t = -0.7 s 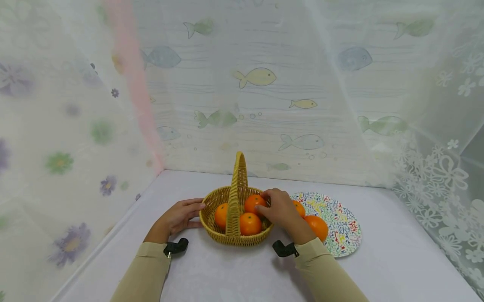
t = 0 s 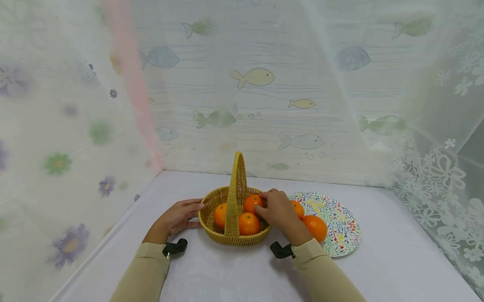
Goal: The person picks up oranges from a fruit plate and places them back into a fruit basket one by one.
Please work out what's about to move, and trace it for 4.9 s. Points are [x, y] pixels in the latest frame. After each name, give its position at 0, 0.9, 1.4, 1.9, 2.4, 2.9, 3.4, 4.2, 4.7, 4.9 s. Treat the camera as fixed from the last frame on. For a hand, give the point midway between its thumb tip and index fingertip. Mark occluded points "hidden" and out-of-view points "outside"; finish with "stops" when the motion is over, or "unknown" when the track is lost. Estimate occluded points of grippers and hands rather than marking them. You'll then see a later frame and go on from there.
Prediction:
small orange: [296, 210] [296, 210] [296, 210] [296, 210] [296, 210] [291, 211] [291, 211] [292, 209] [290, 203] [289, 201]
right hand: [255, 201] [255, 201] [256, 200] [268, 202] [282, 206] [289, 211] [290, 208] [289, 208] [288, 204] [287, 202]

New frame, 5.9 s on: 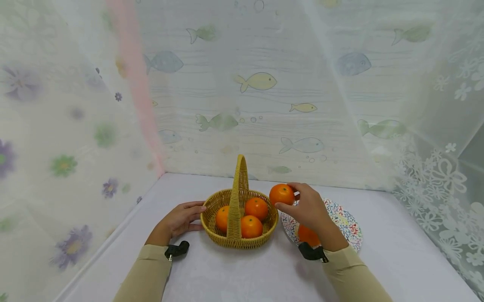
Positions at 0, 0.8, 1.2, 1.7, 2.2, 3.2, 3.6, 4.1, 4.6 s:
small orange: [256, 209] [256, 209] [256, 209] [250, 208] [240, 206] [229, 203] stops
small orange: [281, 196] [272, 199] [269, 199] [267, 202] [261, 209] [252, 208] stops
right hand: [278, 195] [269, 198] [267, 198] [265, 202] [262, 209] [264, 212] [266, 212] [276, 210] [292, 211]

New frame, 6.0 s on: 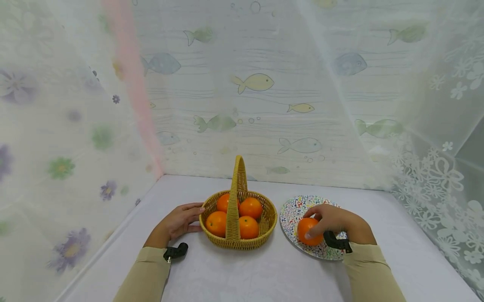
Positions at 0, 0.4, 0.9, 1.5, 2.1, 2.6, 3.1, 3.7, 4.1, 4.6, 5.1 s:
large orange: [311, 232] [310, 227] [307, 221] [301, 217] [300, 212] [295, 212] [295, 208] [289, 207] [283, 207] [276, 208] [270, 209]
right hand: [303, 228] [303, 224] [300, 219] [298, 214] [294, 210] [292, 212] [290, 208] [285, 207] [280, 207] [275, 208] [266, 210]

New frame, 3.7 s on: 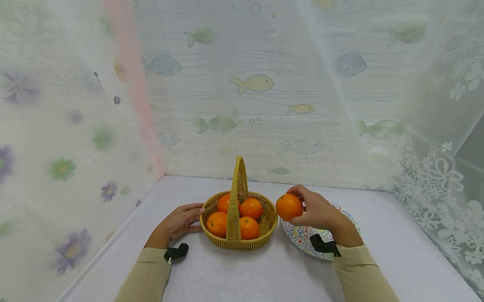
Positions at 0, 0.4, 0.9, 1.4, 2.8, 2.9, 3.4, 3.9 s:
large orange: [289, 207] [283, 207] [277, 209] [271, 209] [265, 212] stops
right hand: [285, 208] [281, 208] [275, 208] [266, 210] [261, 211] stops

